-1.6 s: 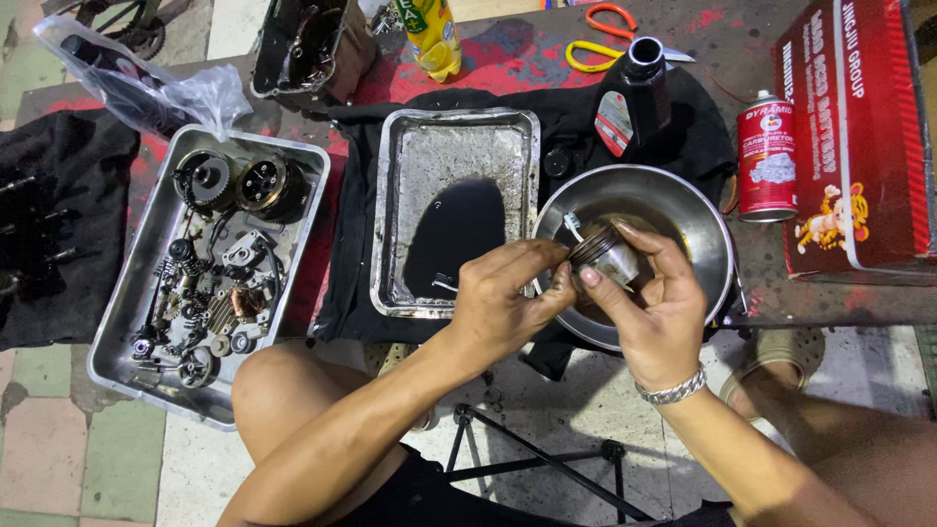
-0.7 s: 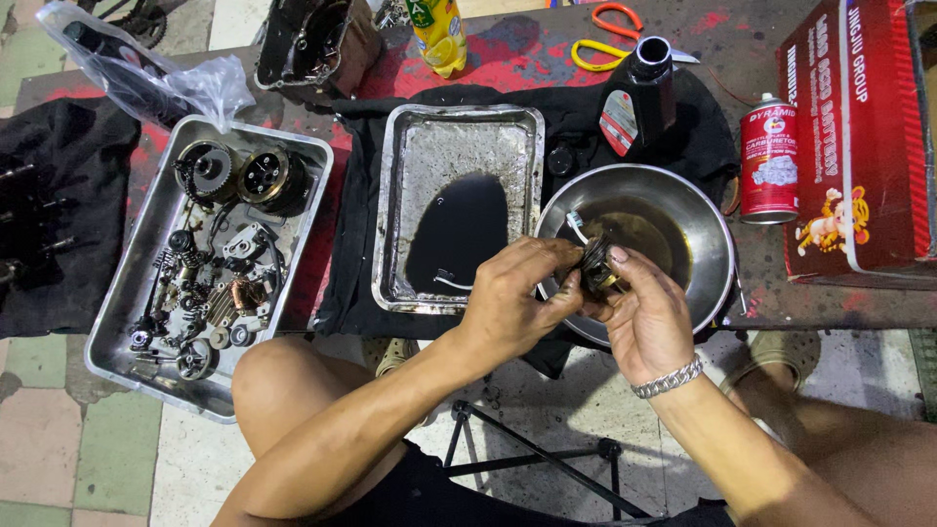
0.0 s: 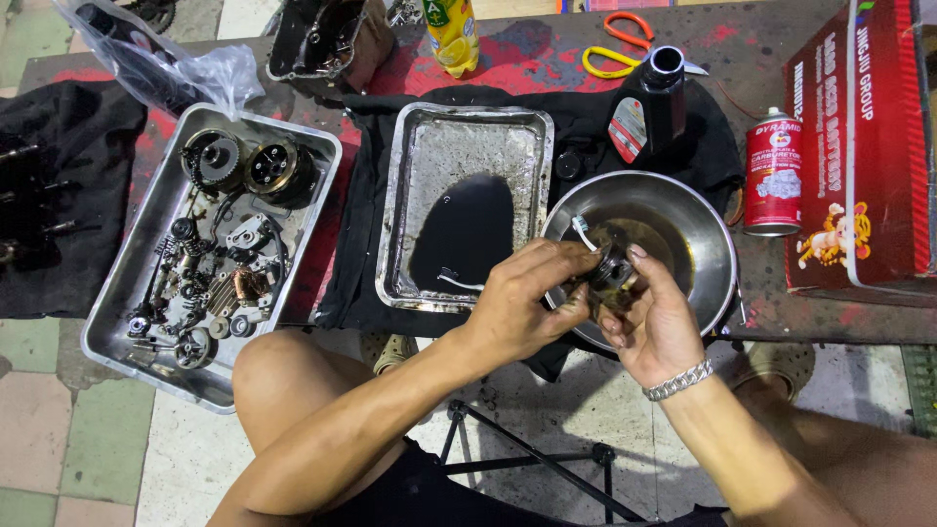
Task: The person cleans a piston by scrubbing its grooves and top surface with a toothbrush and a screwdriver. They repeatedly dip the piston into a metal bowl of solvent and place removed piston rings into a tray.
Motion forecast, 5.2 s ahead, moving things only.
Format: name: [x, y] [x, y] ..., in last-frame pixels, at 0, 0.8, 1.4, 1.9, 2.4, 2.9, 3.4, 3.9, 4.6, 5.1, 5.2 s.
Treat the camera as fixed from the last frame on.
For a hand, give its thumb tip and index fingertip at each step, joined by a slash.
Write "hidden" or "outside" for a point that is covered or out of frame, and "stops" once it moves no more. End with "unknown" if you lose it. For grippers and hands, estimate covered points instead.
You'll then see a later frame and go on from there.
metal piston: [611, 275] [606, 291] [618, 292] [595, 288] [605, 283] [604, 271] [616, 267] [615, 279] [615, 297] [606, 283] [606, 283]
thin piston ring: hidden hidden hidden hidden hidden [583, 263] [562, 226] [529, 255] hidden hidden hidden
left hand: [582, 301]/[595, 258] [582, 294]/[590, 261] [581, 310]/[601, 266] [574, 293]/[587, 259] [580, 291]/[579, 266] [569, 278]/[569, 256] [535, 245]/[544, 243] [521, 270]/[518, 257] [524, 286]/[528, 270] [504, 250]/[501, 251] [508, 261]/[508, 214]
right hand: [640, 252]/[607, 259] [619, 265]/[598, 283] [636, 254]/[601, 287] [608, 267]/[598, 276] [626, 257]/[590, 274] [637, 242]/[588, 271] [649, 253]/[604, 240] [608, 314]/[616, 246] [625, 335]/[606, 272] [611, 324]/[601, 259] [610, 323]/[601, 260]

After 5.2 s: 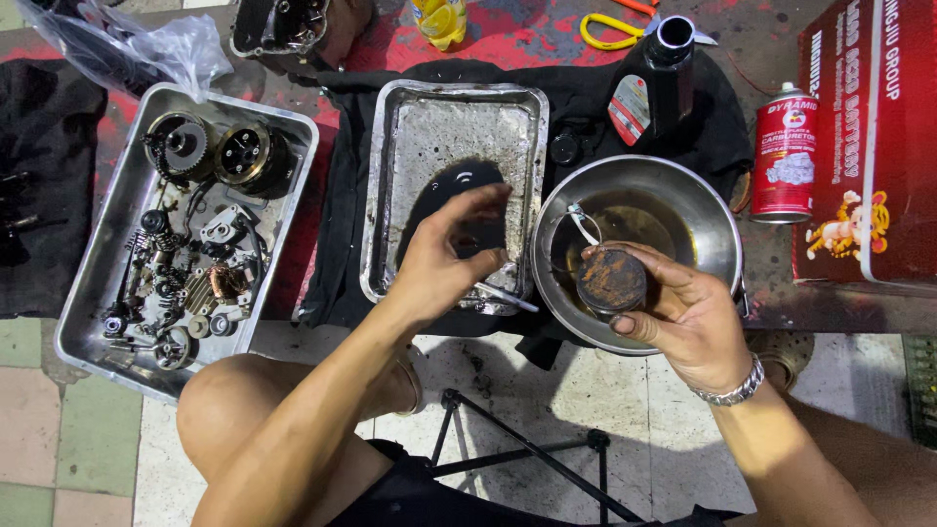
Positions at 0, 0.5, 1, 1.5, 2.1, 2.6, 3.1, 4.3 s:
metal piston: [612, 281] [587, 275] [592, 266] [587, 271] [605, 273] [603, 275] [605, 273] [588, 275]
left hand: [504, 255]/[504, 202] [489, 220]/[488, 222] [439, 147]/[434, 137] [542, 272]/[546, 246] [568, 291]/[569, 263] [567, 288]/[557, 272] [551, 277]/[553, 249] [566, 315]/[568, 222]
right hand: [615, 328]/[607, 254] [585, 312]/[583, 253] [621, 260]/[583, 265] [582, 321]/[585, 250] [581, 299]/[622, 241] [573, 296]/[622, 248] [590, 294]/[593, 270] [592, 323]/[592, 245]

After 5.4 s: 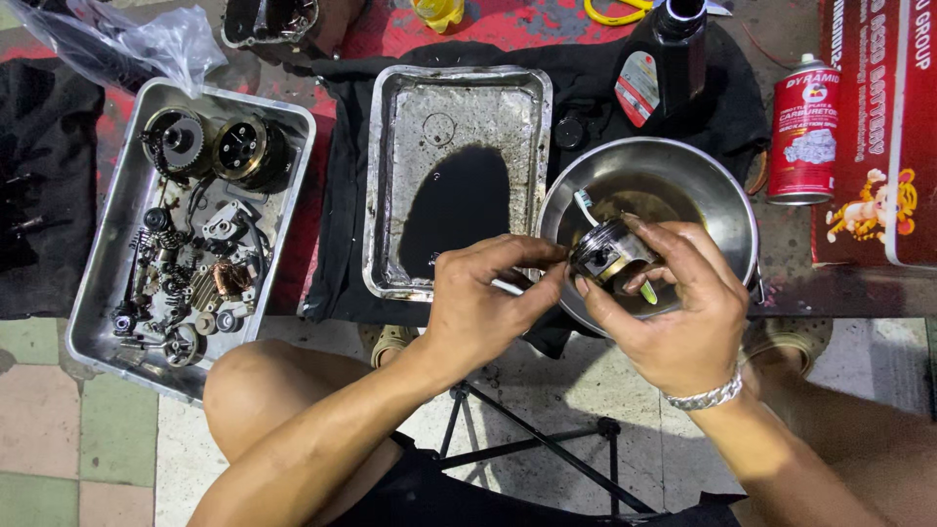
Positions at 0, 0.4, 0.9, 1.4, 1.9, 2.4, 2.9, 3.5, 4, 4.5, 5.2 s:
metal piston: [609, 256] [605, 252] [601, 251] [603, 251] [594, 256] [590, 261] [587, 262] [590, 273] [598, 267] [592, 274] [590, 270]
left hand: [560, 270]/[559, 250] [561, 268]/[556, 251] [555, 272]/[551, 257] [566, 266]/[565, 235] [565, 272]/[568, 230] [566, 287]/[571, 230] [562, 279]/[565, 242] [570, 288]/[574, 250] [565, 286]/[567, 256] [574, 272]/[569, 246] [557, 271]/[556, 251]
right hand: [586, 282]/[630, 217] [578, 275]/[629, 227] [580, 276]/[619, 224] [588, 276]/[604, 234] [601, 261]/[601, 231] [621, 248]/[603, 258] [608, 255]/[588, 251] [611, 259]/[583, 274] [585, 274]/[572, 267] [564, 303]/[594, 222] [568, 294]/[612, 220]

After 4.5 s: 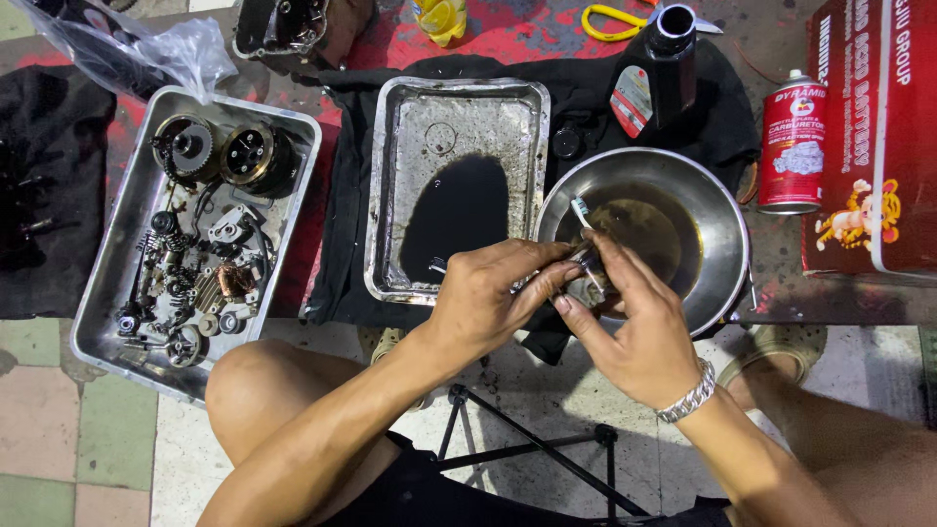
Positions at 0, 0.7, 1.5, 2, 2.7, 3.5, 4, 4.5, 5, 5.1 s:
left hand: [570, 275]/[566, 250] [554, 273]/[553, 254] [553, 279]/[555, 239] [563, 283]/[569, 242] [569, 295]/[572, 250] [573, 307]/[583, 226] [560, 287]/[570, 244] [553, 279]/[560, 261] [553, 285]/[556, 268] [554, 286]/[554, 269]
right hand: [562, 305]/[590, 228] [565, 296]/[607, 225] [579, 293]/[617, 222] [582, 288]/[605, 227] [627, 262]/[587, 251] [640, 229]/[579, 260] [647, 239]/[598, 221] [638, 232]/[577, 248] [609, 266]/[583, 270] [611, 268]/[579, 276]

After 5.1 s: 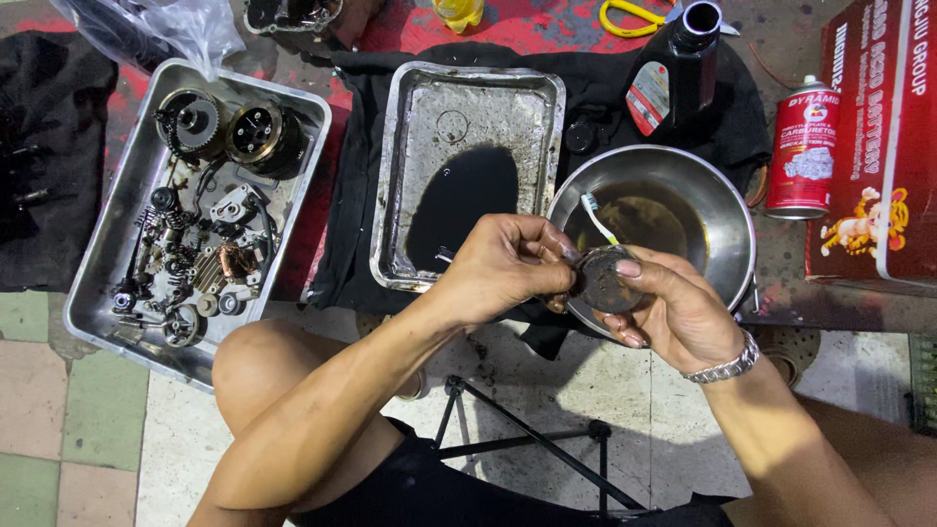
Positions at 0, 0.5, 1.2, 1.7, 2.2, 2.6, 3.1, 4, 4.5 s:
metal piston: [611, 278] [606, 257] [605, 258] [604, 269] [605, 261] [613, 260] [600, 261] [604, 244] [712, 197]
left hand: [569, 281]/[570, 264] [565, 264]/[569, 245] [589, 282]/[574, 243] [585, 292]/[578, 258] [563, 268]/[570, 239] [572, 258]/[555, 254] [559, 259]/[547, 257] [563, 249]/[556, 236] [565, 267]/[563, 255]
right hand: [628, 265]/[593, 272] [625, 257]/[592, 230] [603, 282]/[590, 229] [586, 301]/[574, 248] [620, 279]/[610, 226] [586, 289]/[613, 224] [579, 286]/[603, 225] [584, 266]/[624, 210] [654, 219]/[716, 185]

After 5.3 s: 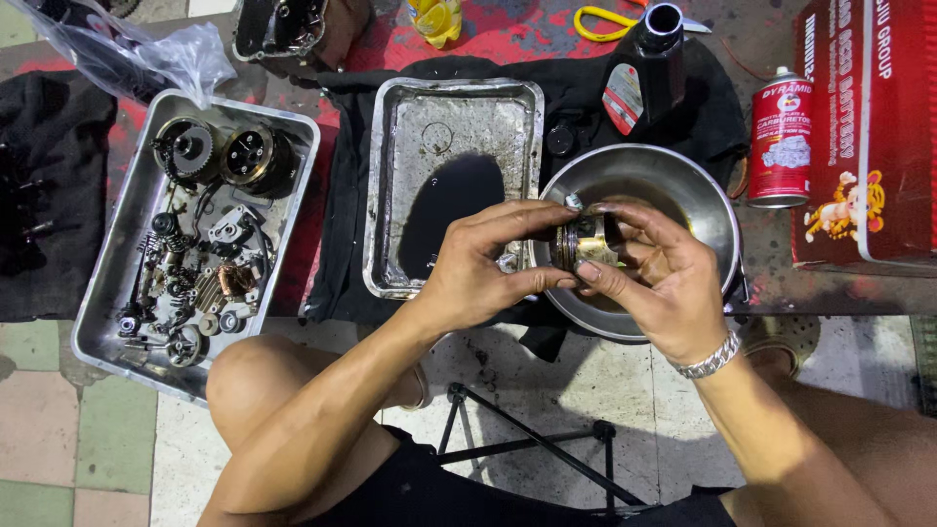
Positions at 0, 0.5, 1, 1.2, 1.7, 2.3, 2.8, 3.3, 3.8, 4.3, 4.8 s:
metal piston: [589, 243] [582, 252] [587, 249] [591, 237] [588, 249] [567, 232] [561, 235] [582, 248] [570, 254] [572, 262] [574, 269]
screwdriver with yellow and dark blue handle: hidden hidden hidden hidden hidden hidden [717, 305] [728, 338] [701, 371] [695, 364] [671, 369]
left hand: [570, 286]/[571, 212] [575, 289]/[569, 221] [578, 294]/[560, 224] [550, 258]/[553, 206] [546, 257]/[552, 235] [533, 214]/[555, 211] [534, 214]/[555, 225] [572, 248]/[586, 245] [599, 296]/[599, 237] [602, 301]/[604, 236] [605, 312]/[612, 242]
right hand: [589, 271]/[600, 206] [598, 261]/[595, 216] [597, 269]/[598, 213] [586, 272]/[608, 202] [574, 274]/[596, 222] [582, 264]/[615, 207] [725, 312]/[734, 294] [718, 349]/[728, 349] [712, 391]/[697, 382] [700, 386]/[693, 373] [703, 397]/[674, 412]

